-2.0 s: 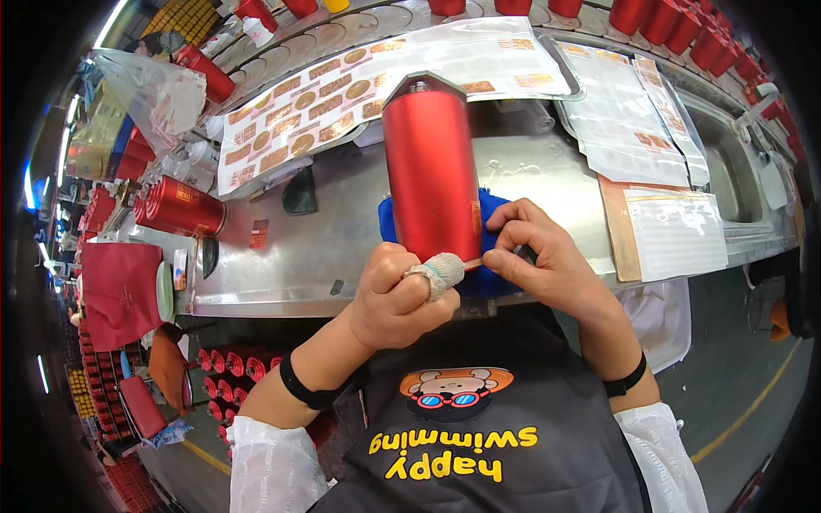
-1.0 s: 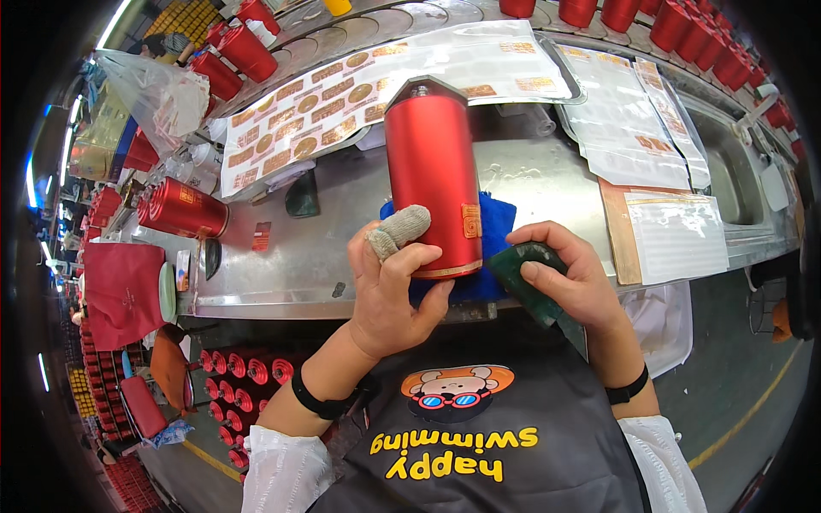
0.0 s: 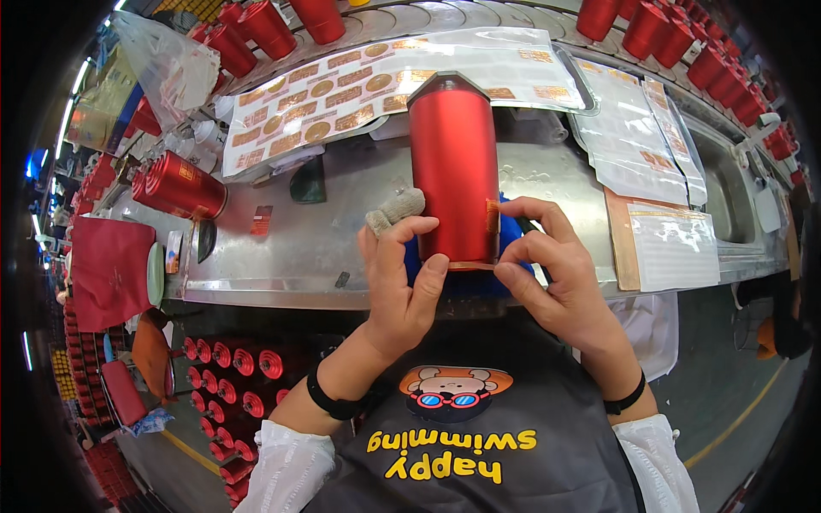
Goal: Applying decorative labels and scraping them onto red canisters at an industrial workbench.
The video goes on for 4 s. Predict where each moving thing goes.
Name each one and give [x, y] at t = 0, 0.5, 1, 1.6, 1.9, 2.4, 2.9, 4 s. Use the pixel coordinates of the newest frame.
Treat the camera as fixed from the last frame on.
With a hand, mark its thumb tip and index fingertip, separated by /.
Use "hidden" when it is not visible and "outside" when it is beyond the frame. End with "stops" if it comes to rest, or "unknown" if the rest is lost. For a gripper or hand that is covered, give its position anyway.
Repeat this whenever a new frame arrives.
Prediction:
green scraper: [529, 237] [527, 243] [542, 251] [515, 292] stops
thin gold strip: [470, 265] [471, 265] [461, 266] [439, 266] [439, 267] [438, 266] [441, 267] [461, 266]
left hand: [444, 259]/[428, 225] [456, 265]/[430, 211] [460, 274]/[425, 208] [471, 258]/[420, 190] [467, 259]/[420, 189] [471, 256]/[418, 190] [466, 261]/[413, 193] [456, 262]/[410, 201]
right hand: [498, 274]/[510, 265] [499, 267]/[510, 264] [511, 262]/[516, 257] [520, 275]/[498, 261] stops

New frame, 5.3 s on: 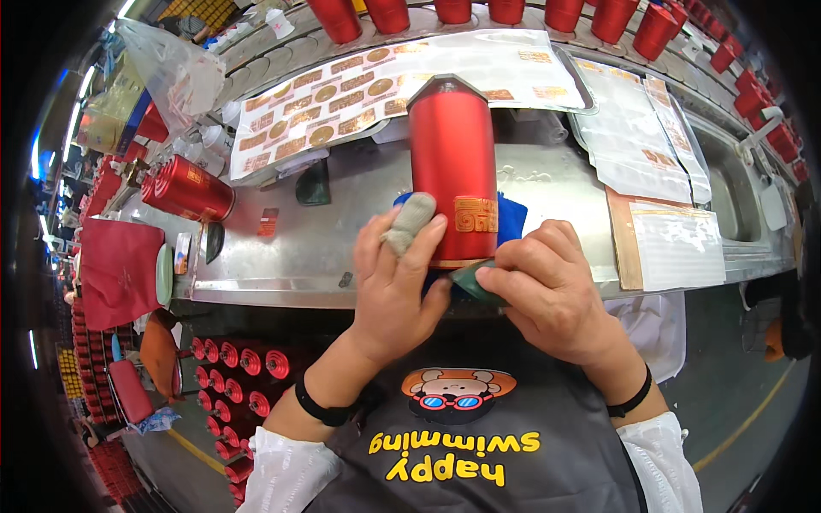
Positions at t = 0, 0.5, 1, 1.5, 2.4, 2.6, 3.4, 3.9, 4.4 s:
left hand: [438, 275]/[442, 220] [456, 249]/[446, 189] [459, 258]/[430, 193] [452, 265]/[424, 194] [467, 256]/[458, 189] [451, 257]/[424, 193] [447, 264]/[402, 196] stops
right hand: [503, 296]/[490, 276] [502, 296]/[496, 279] [503, 292]/[495, 278] [507, 293]/[497, 279] [509, 289]/[502, 276] [511, 291]/[499, 275] [513, 292]/[509, 282] [499, 291]/[493, 279] [511, 293]/[504, 283]

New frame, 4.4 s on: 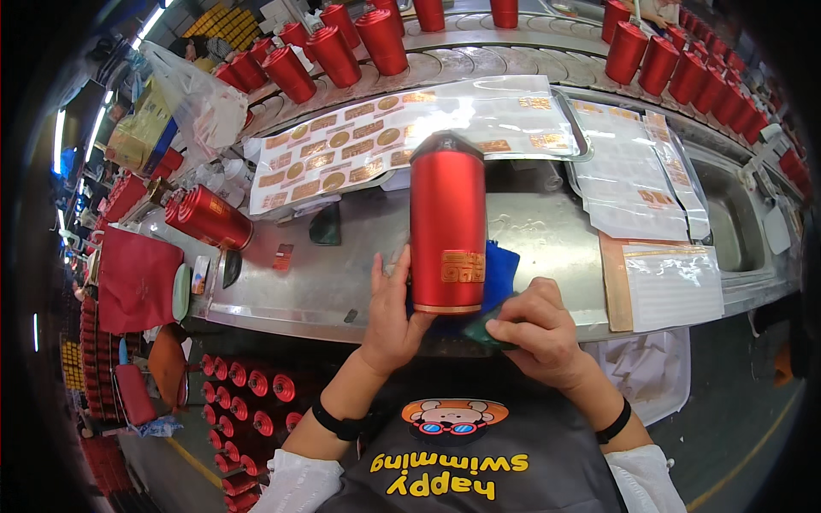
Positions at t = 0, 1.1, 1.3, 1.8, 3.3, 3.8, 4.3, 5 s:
red canister with gold labels: [448, 228] [431, 245] [433, 244] [435, 241] [453, 232] stops
green scraper: [481, 331] hidden hidden hidden hidden hidden [514, 274] [491, 293]
square gold character label: hidden [680, 192] [688, 194] [645, 125] [459, 216] stops
thin gold strip: [446, 309] [436, 333] [439, 332] [440, 328] [453, 316] [452, 317] [452, 315] [445, 316]
left hand: [443, 307]/[406, 245] [439, 325]/[402, 266] [439, 326]/[398, 266] [443, 322]/[401, 260] [453, 211]/[415, 174] [448, 203]/[417, 172] [452, 199]/[419, 167] [460, 206]/[413, 166]
right hand: [501, 337]/[492, 327] [687, 191]/[699, 201] [685, 194]/[701, 209] [639, 133]/[644, 138] [482, 239]/[474, 199] [479, 248]/[472, 199] [520, 245]/[520, 223] [497, 261]/[493, 261]

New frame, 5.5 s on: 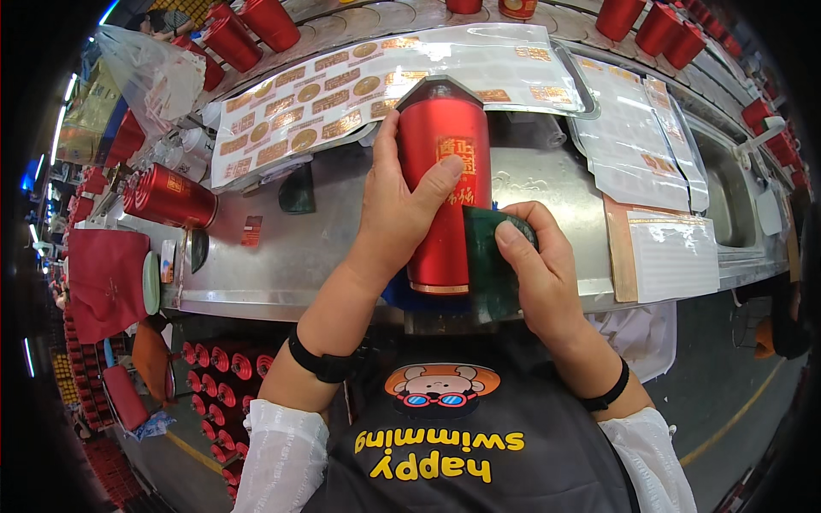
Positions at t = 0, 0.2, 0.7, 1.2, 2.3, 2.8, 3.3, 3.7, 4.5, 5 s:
green scraper: [494, 263] [494, 261] [494, 267] [489, 264] [491, 262] hidden hidden hidden [488, 159] [475, 176]
left hand: [457, 160]/[399, 116] [450, 150]/[397, 112] [456, 165]/[399, 115] [459, 168]/[394, 113] [462, 174]/[398, 114] [441, 164]/[401, 120] [447, 174]/[397, 119] [453, 181]/[392, 122] [444, 188]/[385, 122] [419, 200]/[391, 140]
right hand: [501, 227]/[494, 221] [502, 224]/[494, 220] [504, 233]/[495, 229] [496, 230]/[492, 225] [500, 228]/[495, 224] [499, 234]/[468, 176] [495, 233]/[468, 176] [493, 231]/[467, 177] [486, 174]/[490, 138] [474, 196]/[479, 175]

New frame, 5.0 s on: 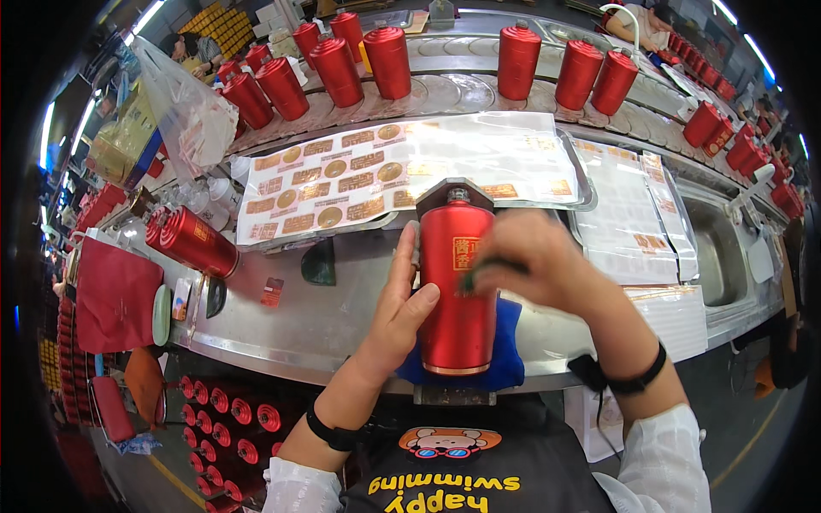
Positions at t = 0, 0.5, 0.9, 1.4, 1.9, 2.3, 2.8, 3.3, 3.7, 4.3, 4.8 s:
red canister with gold labels: [458, 287] [461, 298] [457, 286] [464, 280] [496, 264] [269, 462] [221, 471] [248, 468] hidden hidden hidden
green scraper: [485, 273] [547, 234] [450, 291] [500, 285] [606, 223] [602, 206] [488, 212] hidden hidden hidden hidden
square gold character label: [464, 259] [465, 258] [465, 257] [481, 249] [510, 226] [277, 458] hidden hidden hidden hidden hidden
thin gold strip: [457, 371] [458, 370] [463, 370] [469, 359] [501, 333] hidden hidden hidden hidden hidden hidden
plain red canister: hidden hidden hidden hidden hidden hidden hidden hidden hidden [416, 61] [445, 60]
left hand: [436, 290]/[412, 229] [496, 295]/[497, 237] [448, 373]/[452, 327] [422, 204]/[447, 204] [497, 189]/[500, 198] [192, 453]/[192, 428] [203, 467]/[202, 472] [243, 465]/[241, 471] [200, 457]/[184, 451] [206, 408]/[196, 389] [220, 371]/[211, 352]
right hand: [483, 289]/[489, 272] [541, 221]/[547, 212] [473, 303]/[465, 291] [501, 295]/[496, 281] [617, 207]/[613, 186] [620, 186]/[613, 158] [490, 185]/[482, 164] [239, 176]/[216, 172] [195, 191]/[189, 186] [419, 33]/[422, 29] [436, 29]/[449, 24]

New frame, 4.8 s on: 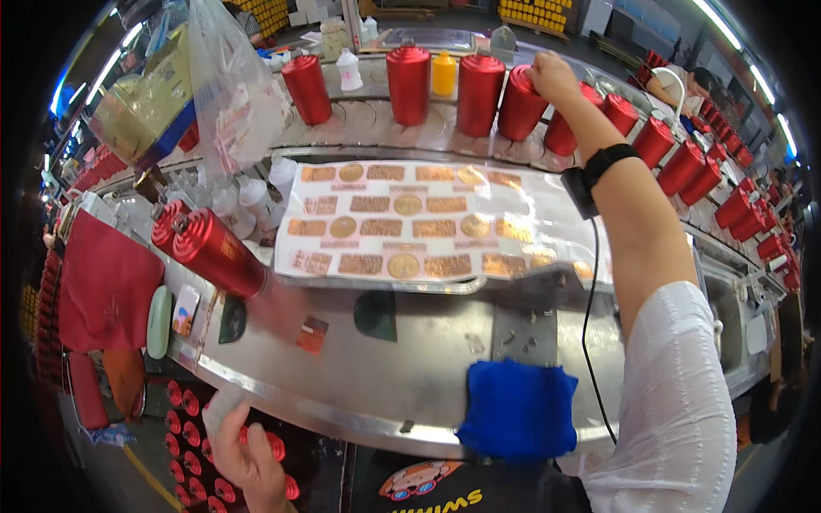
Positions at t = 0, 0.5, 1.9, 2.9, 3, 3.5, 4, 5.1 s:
plain red canister: [522, 103] [571, 373] [531, 370] [534, 366] [533, 367] [534, 366] [541, 370] [548, 371]
gold lettering label: hidden hidden [657, 319] [661, 312] [665, 310] [671, 250] [582, 235] [645, 318]
left hand: [249, 426]/[238, 403] [579, 378]/[584, 293] [528, 389]/[488, 316] [526, 384]/[496, 314] [527, 385]/[494, 313] [529, 389]/[492, 316] [537, 399]/[499, 326] [533, 449]/[519, 361]
right hand: [522, 68]/[534, 66] [645, 240]/[617, 228] [669, 317]/[684, 319] [672, 315]/[674, 316] [677, 312]/[679, 312] [692, 237]/[692, 236] [595, 214]/[596, 209] [678, 302]/[688, 298]

